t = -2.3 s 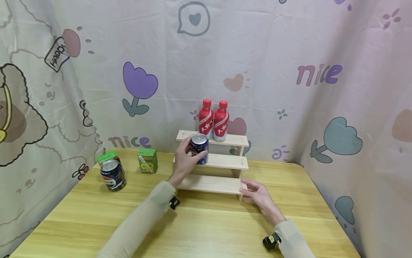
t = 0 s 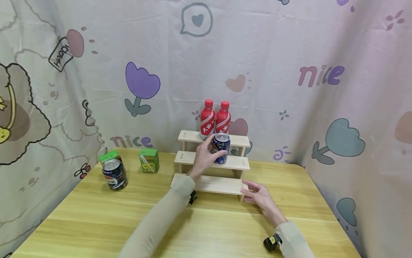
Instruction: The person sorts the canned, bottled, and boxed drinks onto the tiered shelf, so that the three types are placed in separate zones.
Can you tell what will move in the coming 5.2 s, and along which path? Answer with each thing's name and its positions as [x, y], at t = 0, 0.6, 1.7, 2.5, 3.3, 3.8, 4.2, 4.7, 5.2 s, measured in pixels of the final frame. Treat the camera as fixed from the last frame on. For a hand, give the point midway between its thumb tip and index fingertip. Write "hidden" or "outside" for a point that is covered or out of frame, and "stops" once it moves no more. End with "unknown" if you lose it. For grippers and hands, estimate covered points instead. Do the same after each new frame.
left hand: [218, 143] [217, 143] [215, 142] [195, 147] [168, 155] [152, 153] [140, 152] [125, 153] [115, 157]

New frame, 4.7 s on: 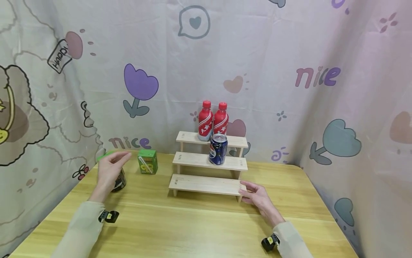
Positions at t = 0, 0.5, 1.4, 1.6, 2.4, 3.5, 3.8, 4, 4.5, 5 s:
blue Pepsi can: [118, 181] [118, 181] [114, 175] [114, 175] [124, 166] [149, 153] [159, 151] [164, 150] [174, 149] [178, 148]
left hand: [123, 154] [113, 157] [106, 167] [107, 169] [116, 160] [144, 146] [155, 145] [160, 144] [170, 143] [175, 142]

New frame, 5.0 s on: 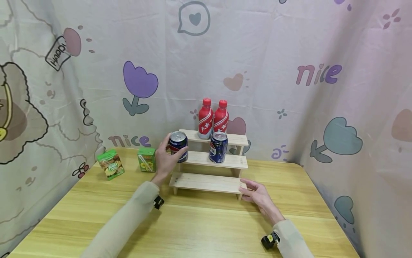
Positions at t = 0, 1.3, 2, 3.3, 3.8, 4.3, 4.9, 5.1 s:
blue Pepsi can: [178, 147] [196, 145] [200, 146] stops
left hand: [175, 140] [194, 139] [197, 139] [198, 139] [192, 140] [179, 143] [159, 146] [152, 147]

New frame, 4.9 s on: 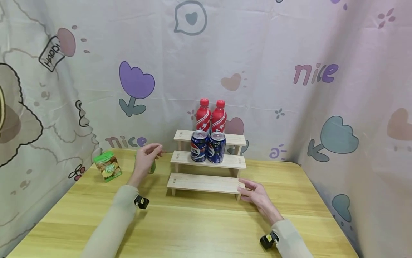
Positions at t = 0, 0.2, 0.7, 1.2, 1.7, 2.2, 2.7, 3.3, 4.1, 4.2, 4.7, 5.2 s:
green drink carton with straw: [151, 166] [151, 166] [151, 166] [146, 162] [146, 162] [147, 163] [151, 165] [156, 164] [170, 167] [172, 167] [187, 169] [198, 172]
left hand: [156, 147] [150, 148] [138, 150] [137, 152] [138, 154] [138, 157] [142, 157] [147, 154] [164, 159] [166, 159] [181, 161] [192, 164]

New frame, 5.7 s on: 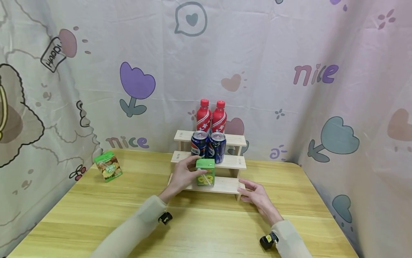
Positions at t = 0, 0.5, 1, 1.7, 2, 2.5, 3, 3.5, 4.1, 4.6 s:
green drink carton with straw: [205, 173] [212, 173] stops
left hand: [200, 165] [207, 166] [210, 166] [211, 165] [211, 165] [204, 163] [188, 159] [169, 156] [142, 155] [114, 159]

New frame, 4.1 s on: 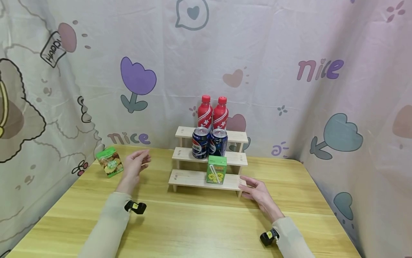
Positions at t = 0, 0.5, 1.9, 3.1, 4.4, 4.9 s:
green and brown drink carton: [110, 162] [110, 162] [115, 162] [145, 160] [164, 161] [176, 166]
left hand: [143, 151] [116, 155] [105, 154] [133, 151] [157, 152] [170, 157]

